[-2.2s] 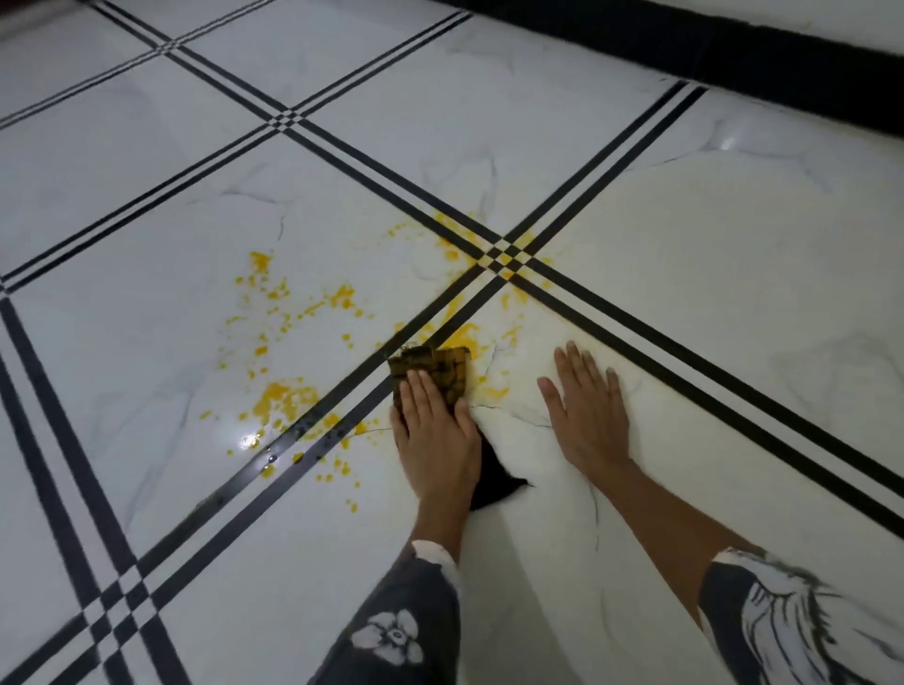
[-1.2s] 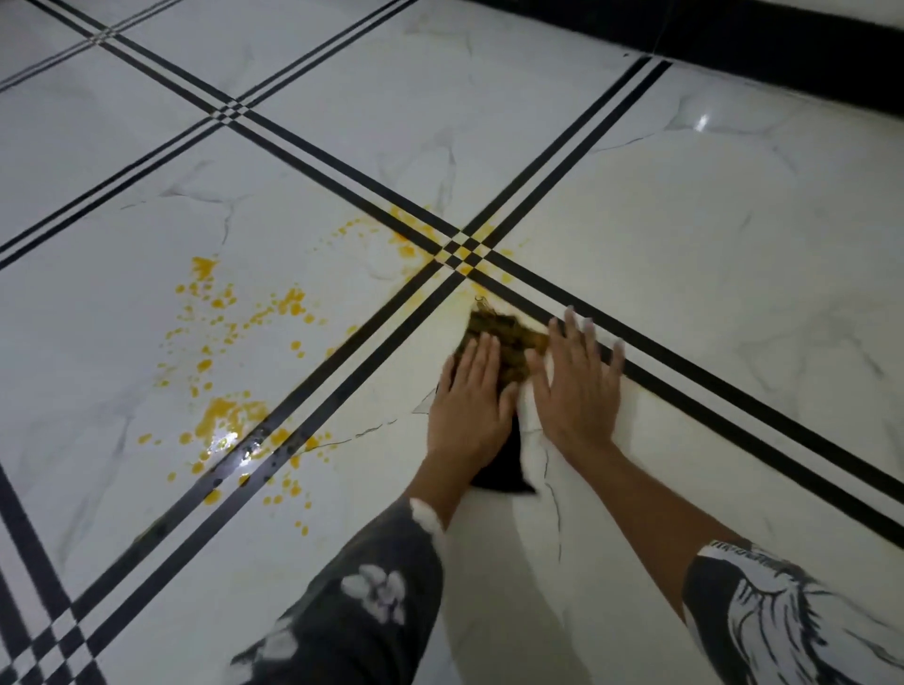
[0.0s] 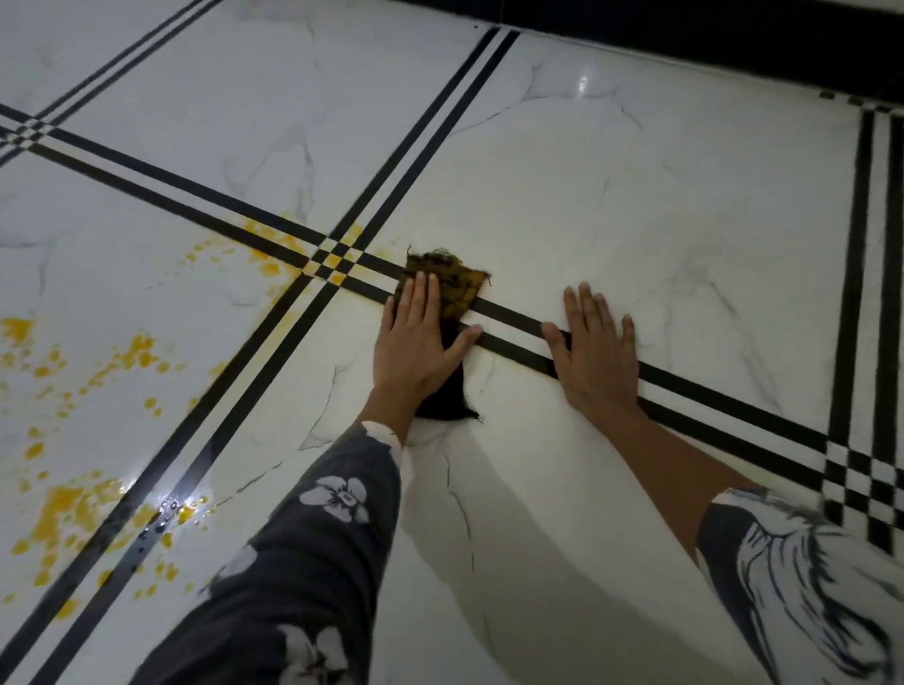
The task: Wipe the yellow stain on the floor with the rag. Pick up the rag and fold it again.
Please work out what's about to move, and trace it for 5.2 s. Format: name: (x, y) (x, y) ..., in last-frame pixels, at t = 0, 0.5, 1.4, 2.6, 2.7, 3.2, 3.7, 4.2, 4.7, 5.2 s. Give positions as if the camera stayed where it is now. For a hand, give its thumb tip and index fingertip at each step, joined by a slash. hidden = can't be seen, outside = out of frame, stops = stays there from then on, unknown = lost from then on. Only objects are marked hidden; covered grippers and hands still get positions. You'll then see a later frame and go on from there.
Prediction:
brown and black plaid rag: (441, 333) (518, 433) (493, 412) (446, 397) (372, 398) (300, 499) (195, 563) (203, 508) (345, 430) hidden
left hand: (473, 324)/(434, 275) (536, 404)/(538, 390) (470, 407)/(466, 394) (490, 399)/(496, 348) (413, 373)/(390, 330) (339, 457)/(301, 413) (213, 518)/(171, 481) (257, 467)/(210, 420) (341, 367)/(370, 373) unknown
right hand: (549, 327)/(574, 287) (635, 353)/(665, 320) (560, 366)/(579, 329) (541, 391)/(575, 348) (526, 403)/(554, 352) (384, 399)/(403, 349) (255, 450)/(276, 392) (237, 452)/(277, 381) (376, 306)/(395, 294) unknown

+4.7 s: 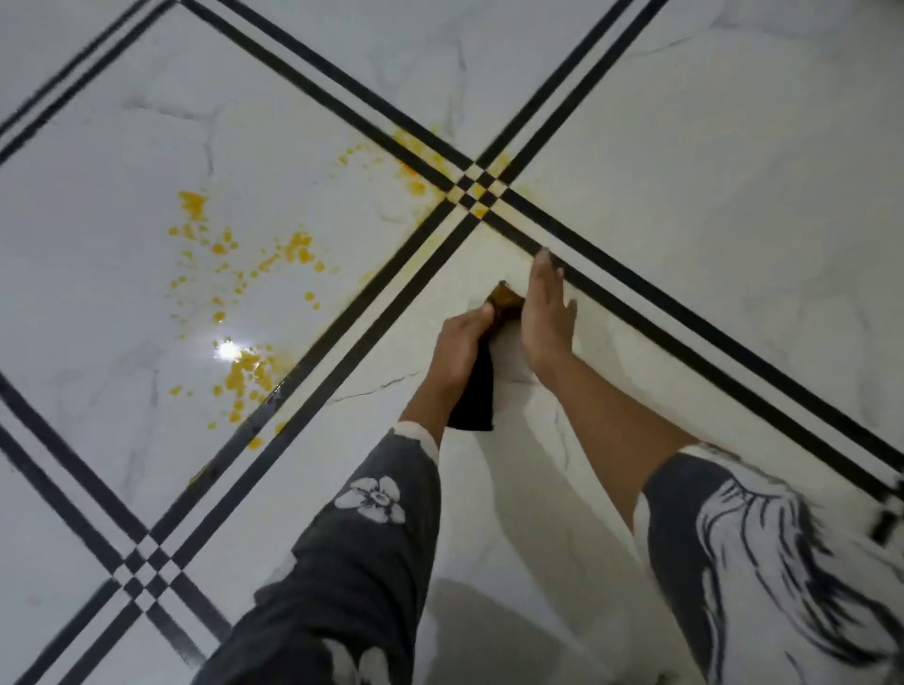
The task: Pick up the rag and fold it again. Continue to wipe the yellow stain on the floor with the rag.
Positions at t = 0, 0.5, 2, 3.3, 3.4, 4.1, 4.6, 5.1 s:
brown and black plaid rag: (480, 360) hidden hidden hidden hidden (215, 398) (302, 370) (303, 328)

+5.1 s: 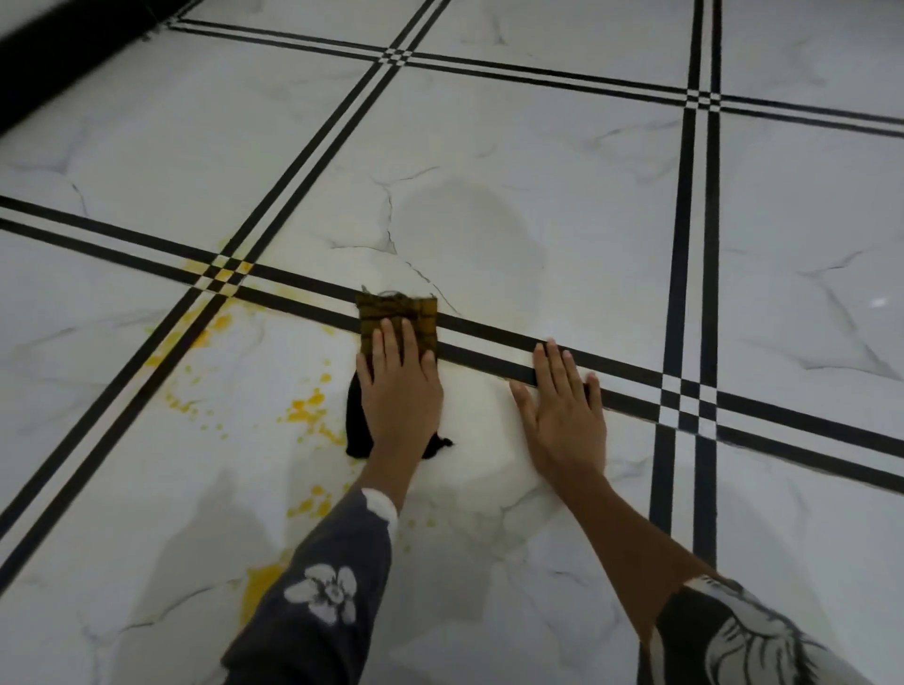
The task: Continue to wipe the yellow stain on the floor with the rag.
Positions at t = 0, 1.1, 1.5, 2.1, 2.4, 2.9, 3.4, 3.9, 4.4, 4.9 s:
brown and black plaid rag: (395, 374) (558, 396) (519, 435) (514, 487) (451, 461) (407, 538) (371, 571) (311, 566) (278, 573) (267, 551)
left hand: (428, 352)/(403, 326) (610, 404)/(603, 359) (567, 430)/(554, 381) (167, 547)/(117, 525) (167, 540)/(119, 518) (166, 542)/(117, 520) (166, 540)/(117, 517) (129, 563)/(59, 555) stops
right hand: (515, 385)/(543, 341) (646, 394)/(663, 358) (635, 446)/(668, 411) (459, 460)/(511, 431) (394, 460)/(415, 404) (349, 537)/(370, 488) (312, 576)/(327, 523) (250, 590)/(252, 538) (208, 617)/(216, 553) (207, 581)/(212, 515)

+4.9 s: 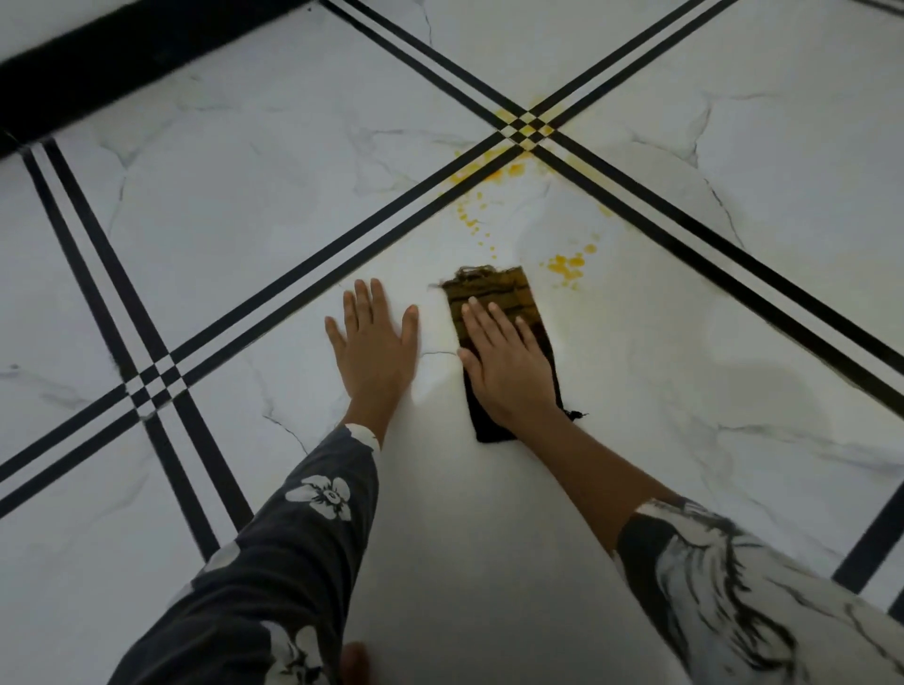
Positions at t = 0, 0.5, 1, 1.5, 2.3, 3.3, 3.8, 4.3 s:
brown and black plaid rag: (504, 353) (559, 331) (585, 339) (543, 264) (509, 208) (501, 166) (511, 152) (510, 127)
left hand: (409, 310)/(369, 280) (410, 310)/(370, 280) (415, 304)/(378, 272) (417, 212)/(388, 186) (398, 143)/(379, 122) (411, 144)/(396, 121) (451, 128)/(432, 105) (449, 130)/(432, 109)
right hand: (466, 347)/(471, 309) (519, 315)/(542, 276) (546, 326)/(555, 285) (502, 250)/(518, 214) (473, 204)/(477, 171) (471, 156)/(474, 128) (482, 137)/(487, 110) (478, 117)/(482, 91)

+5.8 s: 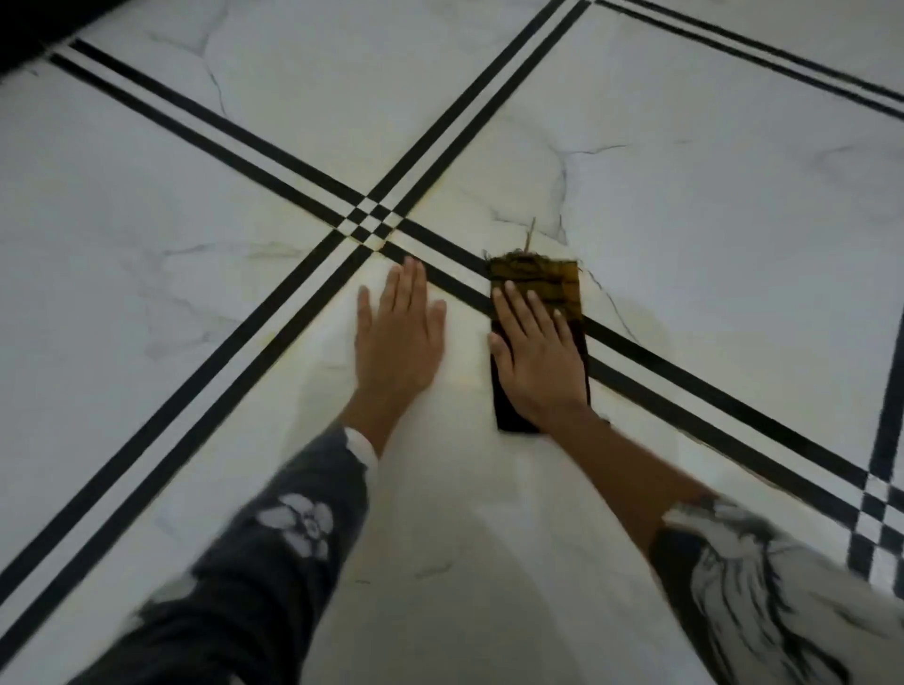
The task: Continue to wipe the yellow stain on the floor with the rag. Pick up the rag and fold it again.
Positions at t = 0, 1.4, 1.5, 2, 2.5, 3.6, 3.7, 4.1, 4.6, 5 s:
brown and black plaid rag: (538, 343) (493, 219) (465, 224) (480, 231) (585, 301) hidden hidden hidden hidden hidden
right hand: (494, 328)/(501, 283) (452, 208)/(452, 174) (430, 225)/(418, 194) (444, 236)/(427, 203) (538, 288)/(568, 249) unknown

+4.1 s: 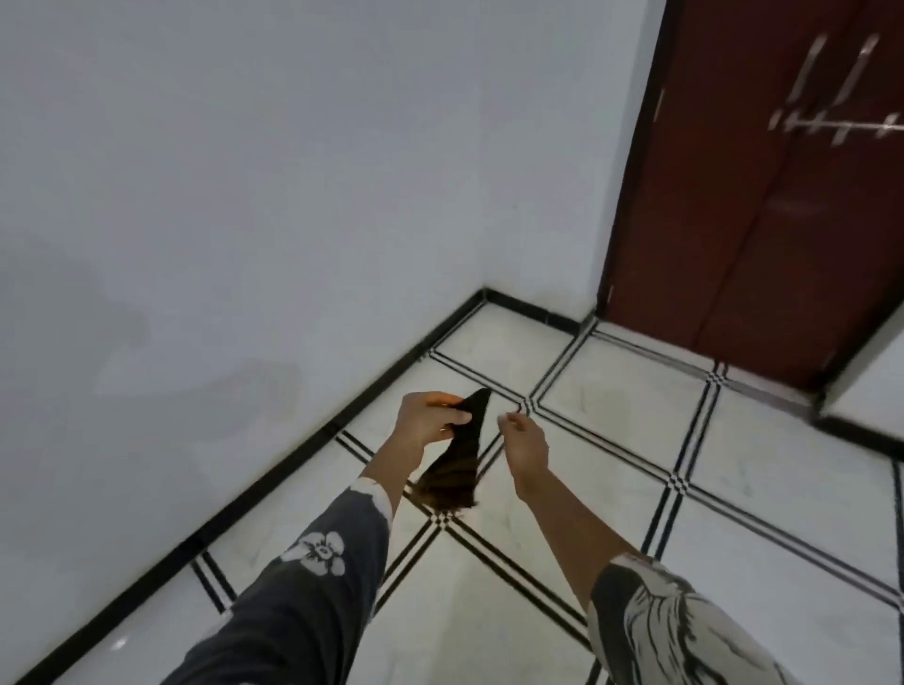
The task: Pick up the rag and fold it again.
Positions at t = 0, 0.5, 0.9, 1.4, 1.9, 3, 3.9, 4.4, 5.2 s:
brown and black plaid rag: (456, 463) (552, 430) (633, 526) (872, 497) outside outside outside outside outside
left hand: (471, 422)/(466, 410) (508, 370)/(511, 364) (625, 449)/(613, 429) (853, 383)/(845, 360) outside/(894, 289) outside outside outside outside/(894, 348)
right hand: (501, 415)/(498, 419) (501, 360)/(501, 369) (638, 438)/(617, 433) (879, 475)/(806, 429) outside/(870, 334) outside outside outside outside/(901, 264)

